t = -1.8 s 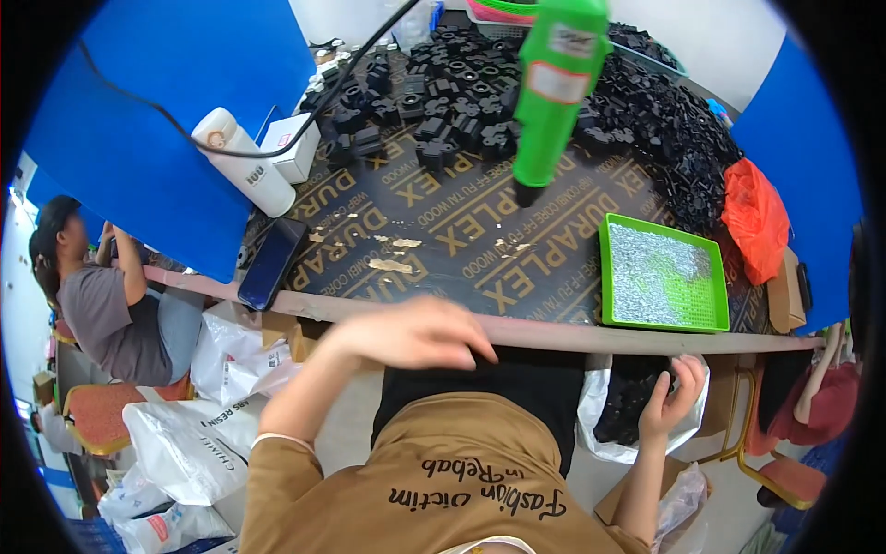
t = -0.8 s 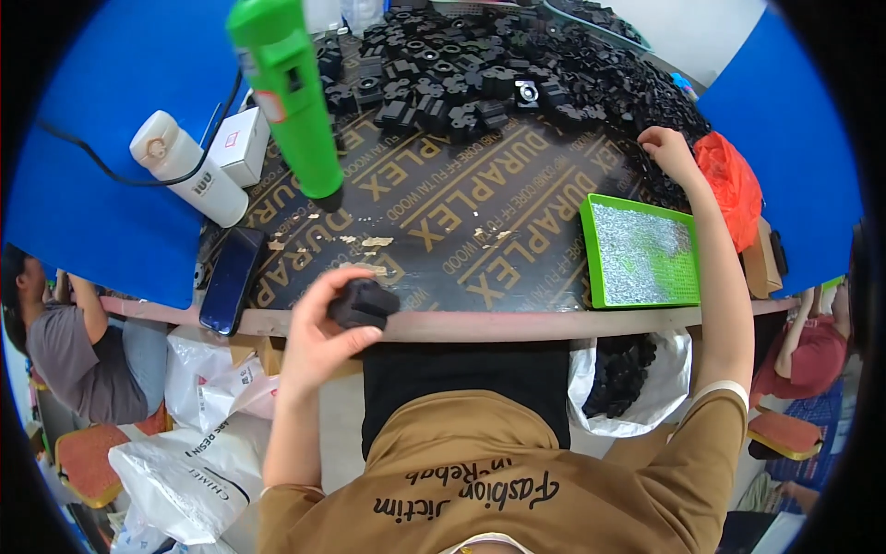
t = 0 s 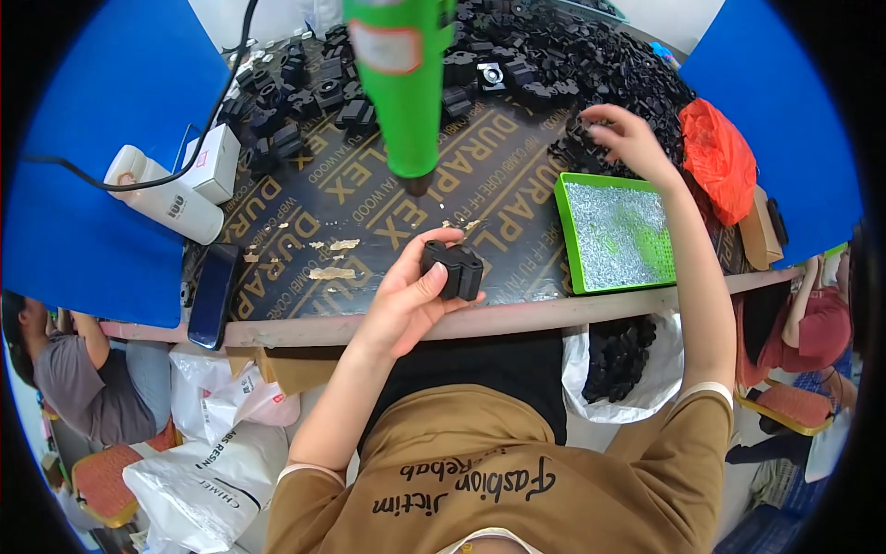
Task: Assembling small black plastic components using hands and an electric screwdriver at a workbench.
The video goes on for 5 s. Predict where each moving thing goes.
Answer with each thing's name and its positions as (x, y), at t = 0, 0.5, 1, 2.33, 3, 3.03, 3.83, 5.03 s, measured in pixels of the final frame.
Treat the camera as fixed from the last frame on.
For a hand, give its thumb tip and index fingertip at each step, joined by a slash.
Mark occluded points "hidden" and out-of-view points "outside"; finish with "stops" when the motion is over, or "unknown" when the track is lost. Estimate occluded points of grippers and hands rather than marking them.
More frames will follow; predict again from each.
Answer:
black plastic housing: (453, 270) (450, 269) (465, 259) (482, 312) (476, 311) (475, 310) (478, 336) (320, 268)
black pronged cover plate: hidden hidden hidden (511, 369) (497, 350) (496, 350) (502, 343) hidden
left hand: (442, 263)/(455, 233) (419, 257)/(449, 232) (428, 233)/(476, 220) (467, 253)/(505, 279) (463, 259)/(493, 280) (462, 258)/(493, 280) (484, 287)/(489, 288) (336, 283)/(299, 254)
right hand: (594, 131)/(584, 115) (603, 155)/(602, 152) (600, 140)/(605, 132) (521, 375)/(530, 340) (506, 351)/(509, 327) (505, 353)/(509, 328) (492, 354)/(496, 273) (539, 102)/(543, 76)

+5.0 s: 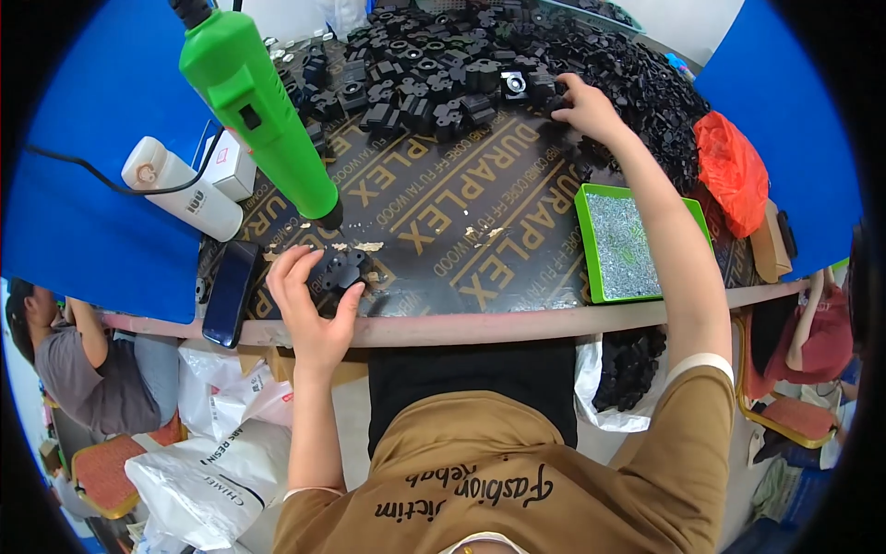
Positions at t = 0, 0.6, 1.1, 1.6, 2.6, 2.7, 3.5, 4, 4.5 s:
black plastic housing: (552, 98) (506, 283) (481, 265) (479, 278) (501, 320) (502, 325) (502, 320) (421, 305) (384, 275)
black pronged cover plate: hidden hidden (574, 151) (589, 234) (542, 306) (526, 319) (527, 315) hidden hidden
left hand: (356, 286)/(321, 256) (526, 305)/(510, 237) (443, 244)/(502, 241) (439, 253)/(491, 234) (481, 269)/(517, 309) (484, 271)/(517, 316) (512, 342)/(488, 289) (424, 330)/(420, 289) (396, 307)/(389, 281)
right hand: (556, 110)/(560, 83) (568, 240)/(557, 206) (574, 163)/(579, 146) (591, 237)/(568, 217) (553, 303)/(532, 282) (537, 325)/(511, 306) (513, 356)/(509, 291) (524, 313)/(512, 259) (524, 84)/(508, 58)

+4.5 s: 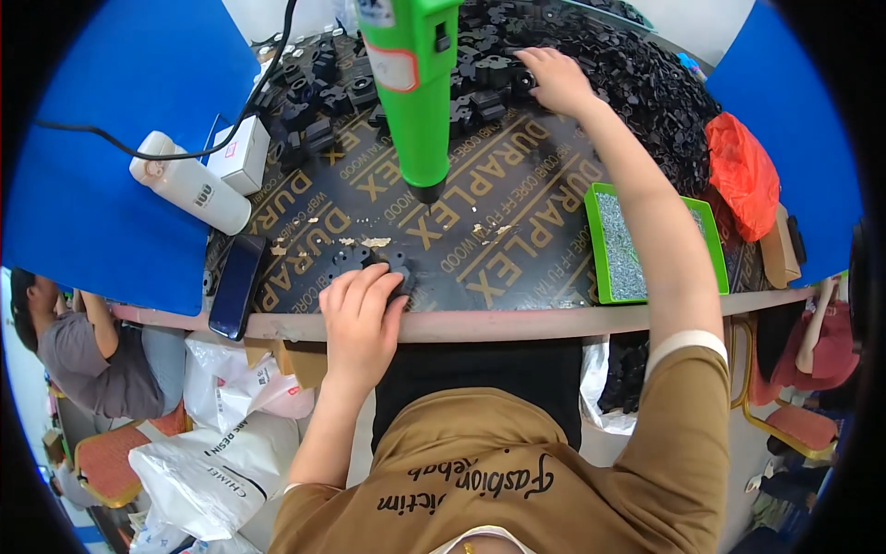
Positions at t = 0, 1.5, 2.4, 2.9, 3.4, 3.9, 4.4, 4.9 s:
black plastic housing with round face: (526, 80) (487, 269) (520, 280) (520, 299) (526, 314) (430, 281) stops
black pronged cover plate: hidden (631, 135) (573, 296) (559, 303) (544, 313) hidden hidden hidden
left hand: (402, 304)/(396, 278) (460, 259)/(489, 243) (462, 239)/(526, 241) (487, 266)/(522, 259) (528, 325)/(529, 264) (466, 306)/(453, 254) (276, 277)/(238, 264) (502, 337)/(510, 322)
right hand: (535, 82)/(520, 57) (626, 138)/(629, 139) (587, 294)/(568, 246) (564, 309)/(559, 271) (536, 344)/(527, 276) (614, 208)/(610, 181) (653, 156)/(647, 144) (658, 153)/(658, 144)

